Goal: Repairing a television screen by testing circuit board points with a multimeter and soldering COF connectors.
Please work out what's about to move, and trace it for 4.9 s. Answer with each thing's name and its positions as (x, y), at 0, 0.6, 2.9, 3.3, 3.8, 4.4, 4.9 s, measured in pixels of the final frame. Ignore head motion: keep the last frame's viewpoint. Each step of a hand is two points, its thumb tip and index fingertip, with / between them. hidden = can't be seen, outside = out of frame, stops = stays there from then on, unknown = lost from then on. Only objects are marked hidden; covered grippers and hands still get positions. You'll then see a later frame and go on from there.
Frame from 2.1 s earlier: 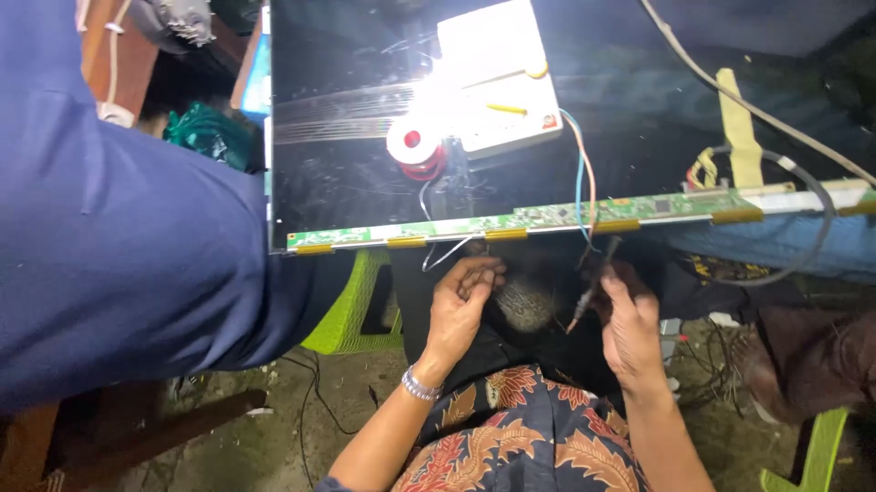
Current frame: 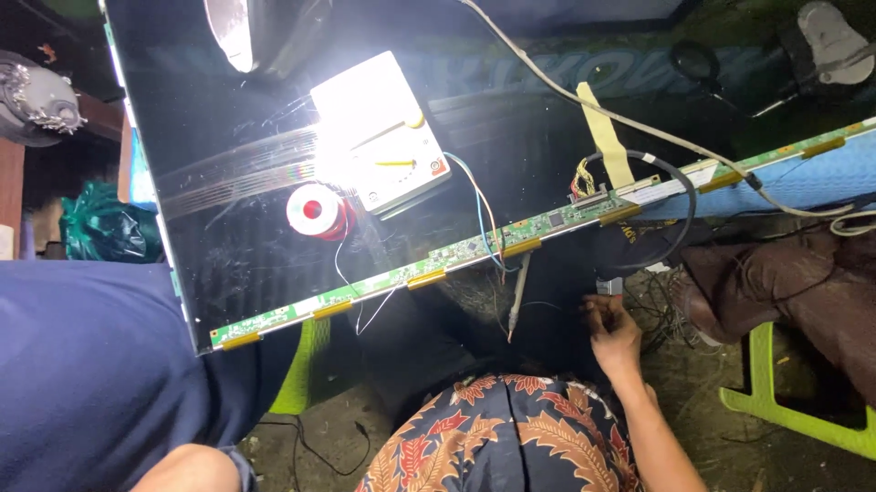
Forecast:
flat grey scraper blade: hidden hidden hidden (614, 241) (540, 267) (527, 264) (520, 265)
right hand: (591, 306)/(585, 302) (606, 311)/(603, 307) (842, 210)/(845, 176) (597, 249)/(583, 254) (537, 266)/(525, 256) (508, 258)/(506, 234) (504, 260)/(498, 238)

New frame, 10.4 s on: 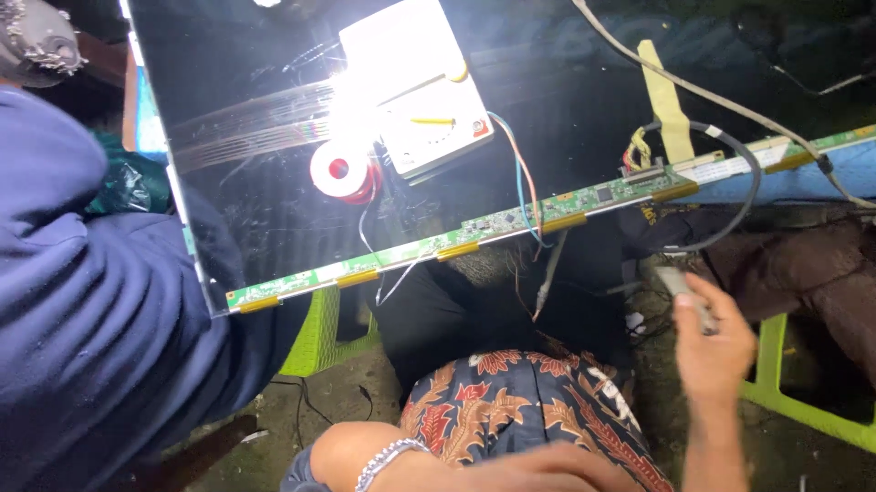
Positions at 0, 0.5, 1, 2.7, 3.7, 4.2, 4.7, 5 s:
red solder wire spool: (344, 172) (344, 172) (344, 172) (584, 347) outside outside hidden hidden
flat grey scraper blade: (686, 297) (799, 268) hidden hidden hidden hidden hidden hidden
left hand: outside (412, 288)/(400, 269) (335, 225)/(345, 201) (560, 384)/(542, 288) (621, 379)/(648, 339) (536, 368)/(545, 350) (511, 300)/(514, 314) (550, 297)/(548, 313)
right hand: (684, 300)/(690, 277) (806, 288)/(813, 263) (836, 279)/(806, 282) unknown

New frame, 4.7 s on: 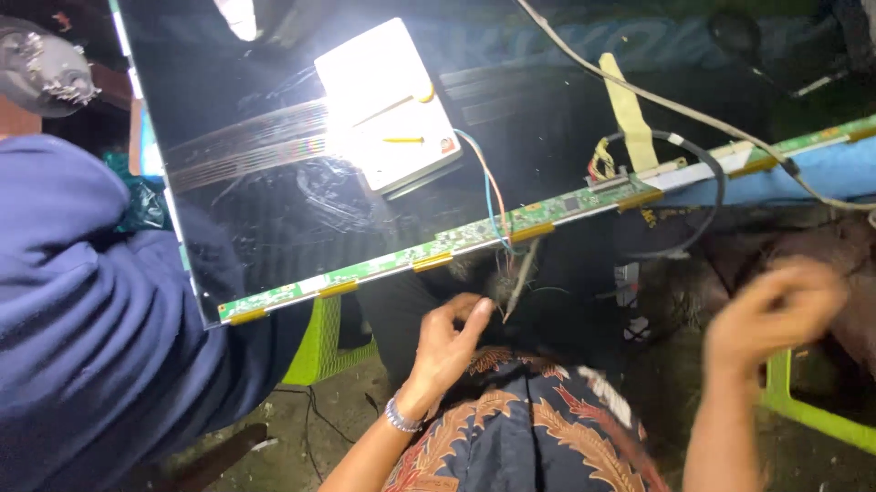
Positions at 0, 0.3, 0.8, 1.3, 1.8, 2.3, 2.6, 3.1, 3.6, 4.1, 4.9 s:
red-tipped multimeter probe with blue lead: hidden hidden hidden hidden (611, 302) (612, 301) (610, 300) (608, 303) (646, 373) (553, 374) (472, 359)
grey multimeter probe with orange lead: (520, 279) (532, 272) (537, 275) (539, 281) (553, 279) (564, 284) (560, 281) (562, 285) (548, 280) (535, 273) (517, 288)
left hand: (488, 301)/(495, 315) (526, 296)/(527, 312) (540, 297)/(543, 305) (542, 298)/(548, 305) (552, 303)/(551, 312) (551, 303)/(554, 311) (550, 302)/(549, 309) (552, 302)/(550, 309) (548, 301)/(545, 305) (533, 300)/(534, 298) (467, 296)/(470, 281)
right hand: (798, 281)/(783, 274) (616, 317)/(620, 293) (614, 312)/(610, 283) (609, 315)/(626, 291) (602, 304)/(609, 291) (607, 299)/(609, 291) (606, 299)/(609, 291) (605, 299)/(607, 291) (647, 377)/(631, 362) (547, 372)/(540, 353) (495, 338)/(507, 314)

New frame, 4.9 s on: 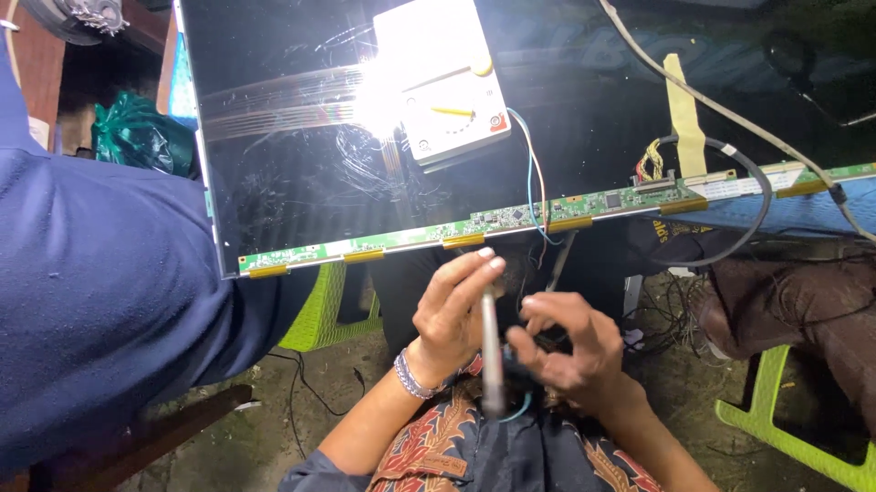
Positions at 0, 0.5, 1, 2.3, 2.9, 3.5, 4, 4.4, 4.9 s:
red-tipped multimeter probe with blue lead: (490, 342) (440, 258) (443, 257) (446, 239) (438, 253) (444, 243) stops
left hand: (492, 280)/(498, 265) (493, 233)/(489, 222) (496, 224)/(491, 212) (497, 220)/(497, 206) (496, 218)/(497, 209) (493, 207)/(494, 202) (496, 216)/(500, 209) stops
right hand: (512, 325)/(529, 303) (551, 249)/(555, 234) (531, 237)/(523, 230) (535, 235)/(528, 228) (532, 235)/(524, 229) (531, 237)/(525, 226) (535, 229)/(526, 226) stops

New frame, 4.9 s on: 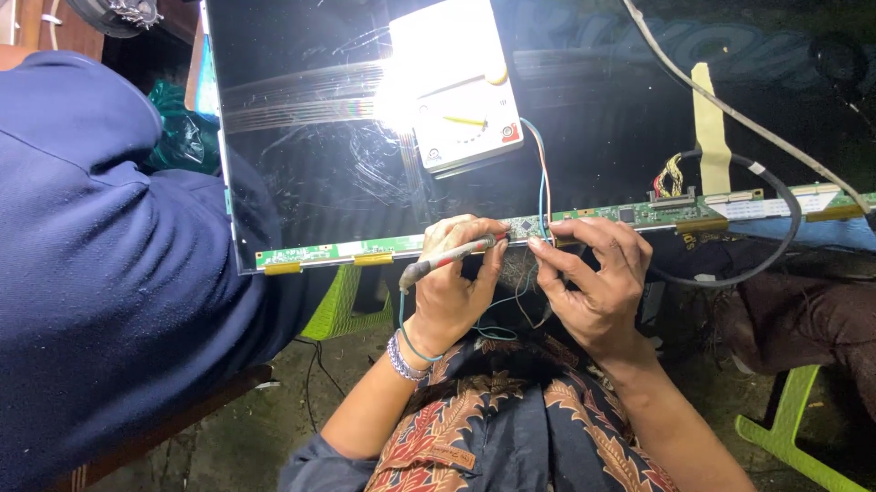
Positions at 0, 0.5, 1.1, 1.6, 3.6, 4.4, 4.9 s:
red-tipped multimeter probe with blue lead: (449, 257) (449, 255) (449, 256) (452, 258) (473, 261) (466, 238) (465, 243)
left hand: (500, 238)/(501, 228) (502, 237)/(500, 226) (500, 238)/(499, 227) (502, 240)/(501, 228) (529, 246)/(528, 239) (505, 229)/(499, 224) (510, 231)/(505, 229)
right hand: (542, 249)/(532, 244) (542, 250)/(533, 244) (541, 250)/(531, 245) (552, 262)/(545, 257) (725, 258)/(746, 240) outside outside

